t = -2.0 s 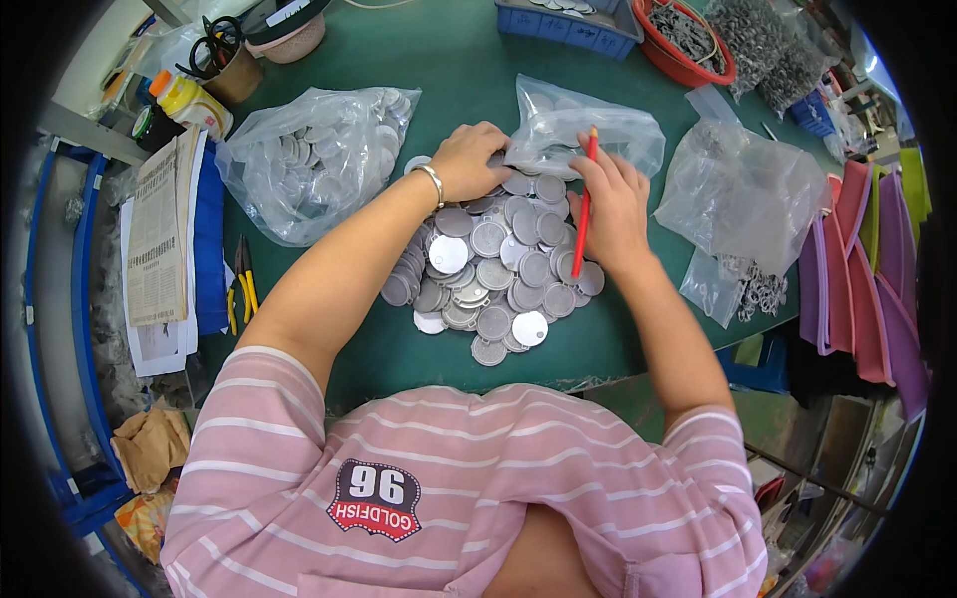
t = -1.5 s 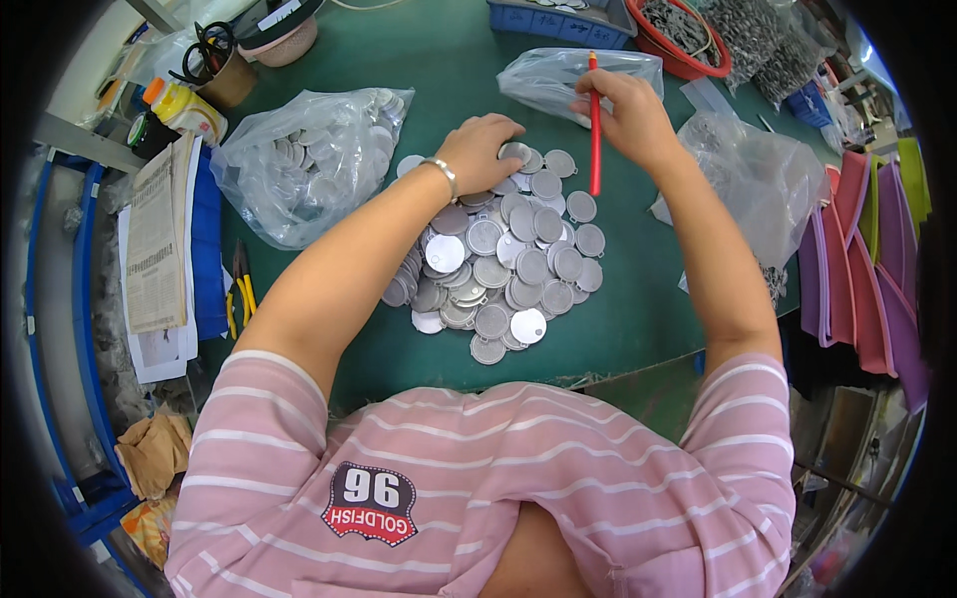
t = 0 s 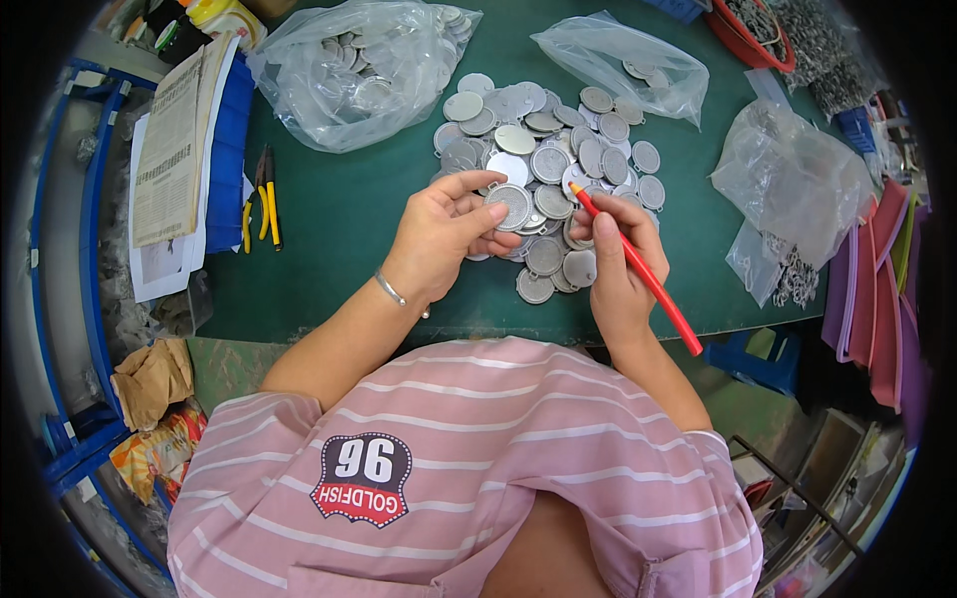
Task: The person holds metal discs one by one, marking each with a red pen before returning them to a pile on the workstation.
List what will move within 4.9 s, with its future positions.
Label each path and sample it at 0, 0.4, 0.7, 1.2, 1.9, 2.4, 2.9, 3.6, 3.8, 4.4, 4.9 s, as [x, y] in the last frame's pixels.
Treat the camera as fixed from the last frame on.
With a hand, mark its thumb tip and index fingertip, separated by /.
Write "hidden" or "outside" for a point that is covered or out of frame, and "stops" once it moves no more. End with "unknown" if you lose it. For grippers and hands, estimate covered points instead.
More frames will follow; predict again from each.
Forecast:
red pen: [636, 268] [617, 280] [618, 269] [642, 267] [641, 288] [632, 279] [629, 293] [629, 284] [588, 270] [624, 218] [641, 221]
round metal disc: [507, 206] [507, 210] [507, 215] [509, 229] [504, 225] [502, 231] [503, 226] [504, 223] [504, 222] [527, 211] [357, 65]
left hand: [506, 206]/[505, 182] [502, 208]/[502, 183] [501, 212]/[501, 186] [507, 228]/[512, 196] [497, 218]/[503, 192] [499, 226]/[503, 200] [496, 220]/[497, 200] [495, 216]/[495, 198] [493, 217]/[493, 200] [494, 207]/[499, 207] [462, 205]/[447, 156]
right hand: [601, 217]/[593, 199] [581, 234]/[577, 217] [577, 219]/[577, 197] [598, 228]/[595, 235] [583, 242]/[597, 250] [569, 236]/[579, 247] [566, 249]/[579, 258] [561, 247]/[573, 251] [541, 238]/[550, 218] [594, 182]/[554, 181] [611, 183]/[581, 182]

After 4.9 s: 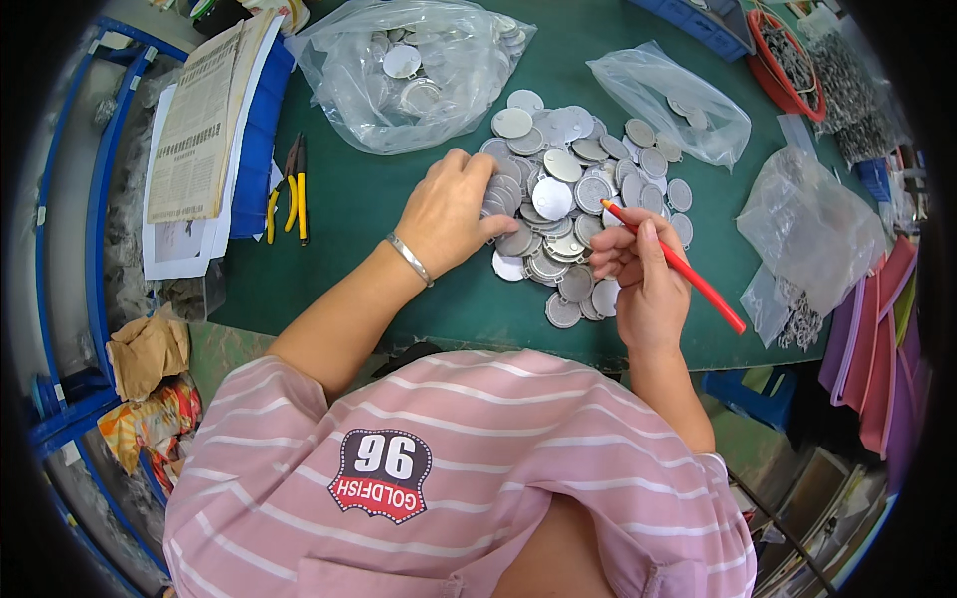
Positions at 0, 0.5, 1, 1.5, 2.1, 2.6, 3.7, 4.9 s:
red pen: [674, 263] [615, 268] [626, 269] [653, 310] [651, 300] [657, 282] [665, 282] [660, 302]
round metal disc: [495, 202] [488, 211] [535, 243] [523, 239] [525, 251] [533, 265] [522, 250] [524, 251]
left hand: [500, 222]/[491, 172] [491, 205]/[483, 189] [533, 233]/[534, 222] [522, 228]/[525, 218] [528, 240]/[529, 231] [532, 256]/[538, 247] [520, 235]/[523, 231] [523, 234]/[524, 235]
right hand: [652, 223]/[622, 217] [566, 232]/[571, 207] [586, 221]/[581, 200] [605, 262]/[616, 266] [599, 256]/[608, 263] [604, 254]/[609, 265] [619, 246]/[623, 258] [611, 262]/[620, 273]

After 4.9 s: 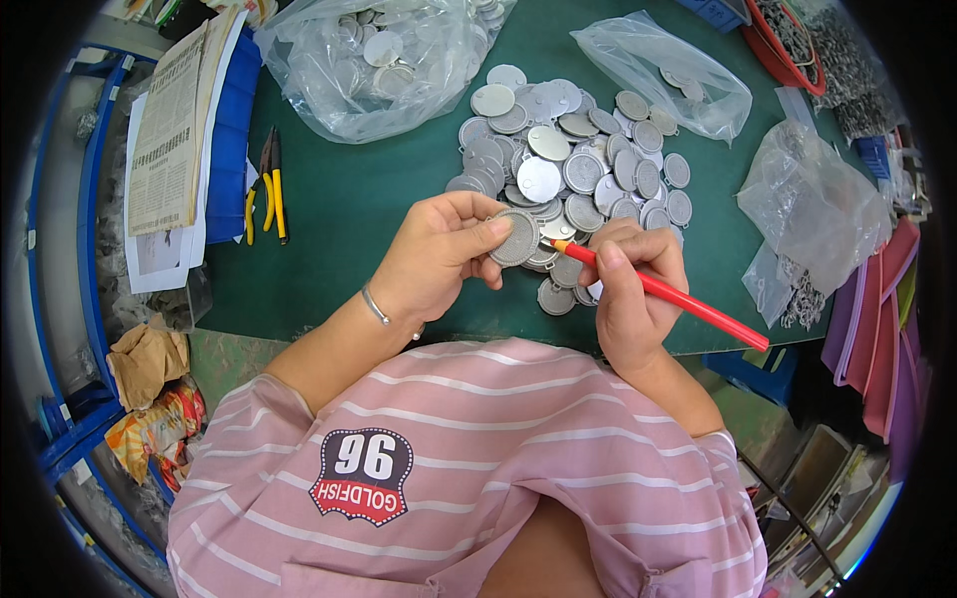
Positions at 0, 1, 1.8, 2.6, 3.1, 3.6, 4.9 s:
red pen: [659, 292] [660, 297] [655, 310] [649, 254] [653, 263] [615, 258] [636, 310]
round metal disc: [511, 236] [515, 247] [519, 249] [540, 231] [380, 50] stops
round metal disc: hidden [466, 193] [466, 193] [466, 193] [465, 198] [529, 220] [520, 227]
left hand: [508, 220]/[510, 220] [507, 226]/[511, 228] [508, 233]/[510, 236] [507, 206]/[520, 220] [469, 208]/[457, 175] [499, 219]/[504, 209] [520, 221]/[512, 208]
right hand: [605, 249]/[616, 260] [595, 255]/[609, 268] [581, 276]/[595, 293] [591, 211]/[591, 202] [605, 213]/[604, 206] [559, 207]/[562, 196] [587, 259]/[592, 264]

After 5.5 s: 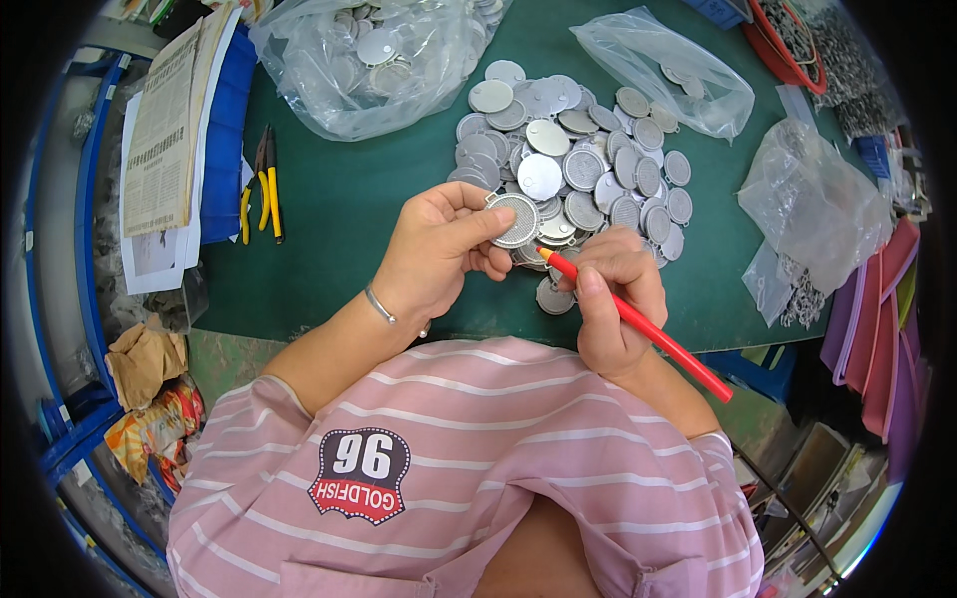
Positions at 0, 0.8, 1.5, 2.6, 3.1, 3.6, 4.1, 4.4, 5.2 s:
red pen: [636, 321] [604, 299] [644, 261] [580, 271] [649, 291] [645, 294] [641, 292] [643, 293] [633, 298]
round metal disc: [511, 220] [515, 224] [481, 131] [367, 40] stops
round metal disc: hidden hidden hidden [533, 227] [506, 195] [507, 205] [510, 220] [508, 213] [507, 221]
left hand: [510, 208]/[498, 208] [515, 205]/[507, 199] [441, 142]/[468, 148] [530, 228]/[520, 201] [502, 196]/[492, 174] [507, 207]/[501, 176] [511, 218]/[501, 187] [506, 211]/[494, 184] [508, 218]/[490, 193]
right hand: [586, 270]/[592, 275] [554, 257]/[563, 250] [598, 211]/[597, 202] [540, 234]/[552, 206] [599, 237]/[605, 232] [581, 243]/[593, 249] [575, 240]/[587, 248] [580, 245]/[592, 255] [568, 250]/[579, 259]

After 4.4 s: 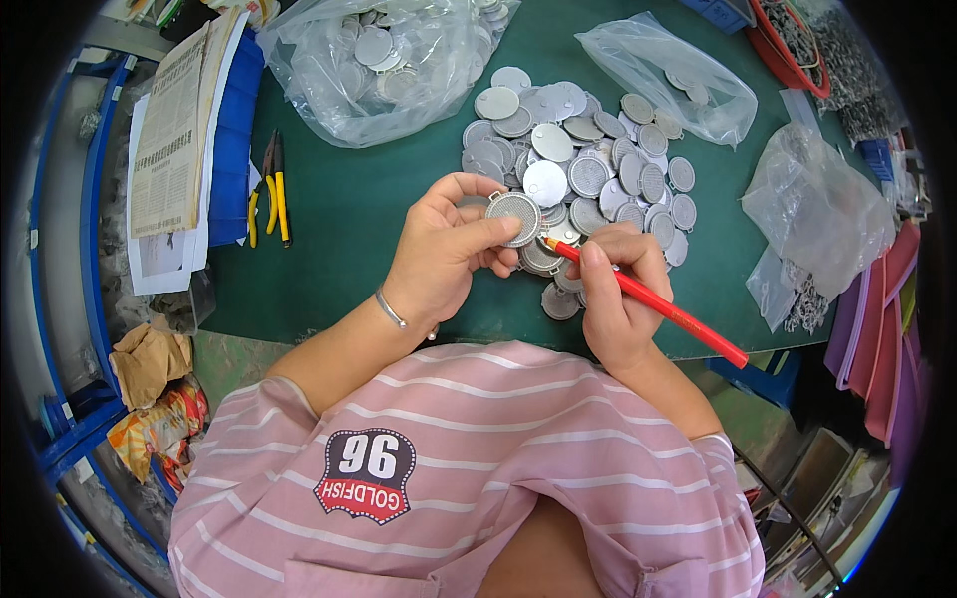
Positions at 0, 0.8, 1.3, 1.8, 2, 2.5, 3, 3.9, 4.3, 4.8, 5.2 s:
red pen: [646, 299] [636, 304] [640, 300] [635, 307] [636, 306] [609, 319] [614, 300] [585, 292] [657, 251] [649, 262] [618, 273]
round metal disc: [513, 220] [511, 227] [511, 226] [511, 225] [513, 223] [516, 234] [512, 221] [523, 231] [513, 167] [435, 105] [375, 65]
right hand: [584, 251]/[596, 261] [571, 256]/[582, 265] [575, 252]/[585, 260] [565, 260]/[577, 271] [571, 261]/[584, 266] [548, 267]/[568, 267] [562, 252]/[569, 245] [557, 242]/[562, 227] [621, 199]/[595, 194] [605, 210]/[587, 204] [565, 228]/[562, 209]

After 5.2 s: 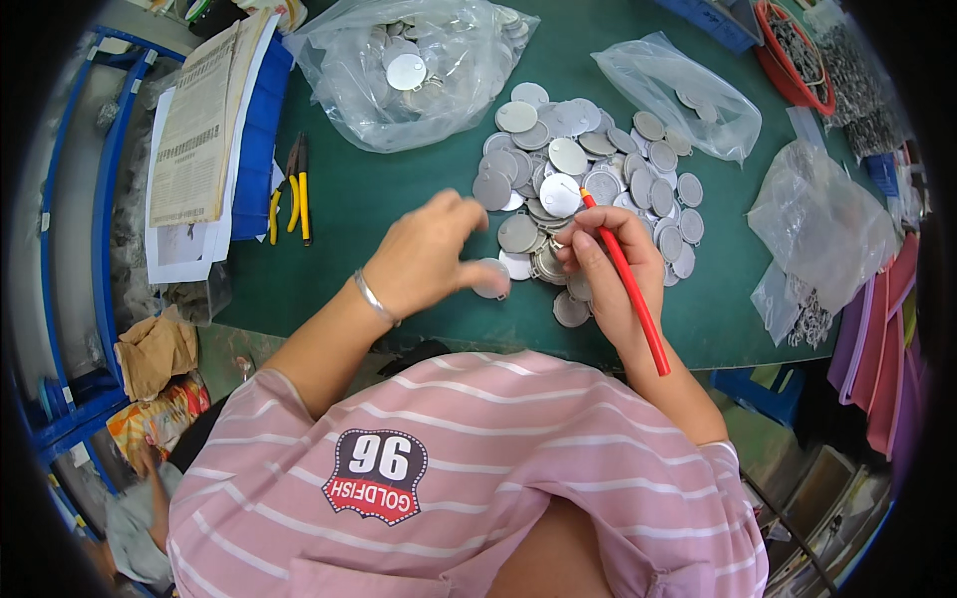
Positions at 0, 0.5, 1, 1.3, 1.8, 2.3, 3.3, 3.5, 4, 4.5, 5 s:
red pen: [628, 281] [616, 293] [637, 324] [654, 353] [638, 344] [657, 340] [647, 336] [647, 337] [639, 347] [623, 353] [614, 354]
round metal disc: [490, 278] [516, 255] [528, 248] [528, 253] [529, 261] stops
left hand: [486, 261]/[483, 223] [500, 242]/[504, 229] [526, 243]/[524, 229] [525, 249]/[528, 227] [529, 258]/[535, 236] [523, 253]/[527, 237] [528, 251]/[539, 236] [528, 253]/[538, 238] [527, 250]/[533, 240] [521, 247]/[520, 241] [517, 250]/[541, 252]
right hand: [580, 237]/[577, 219] [571, 250]/[571, 229] [606, 268]/[604, 228] [615, 301]/[618, 301] [591, 294]/[593, 297] [612, 293]/[612, 301] [601, 289]/[605, 293] [597, 290]/[602, 297] [595, 301]/[597, 308] [569, 306]/[579, 308] [563, 309]/[575, 307]

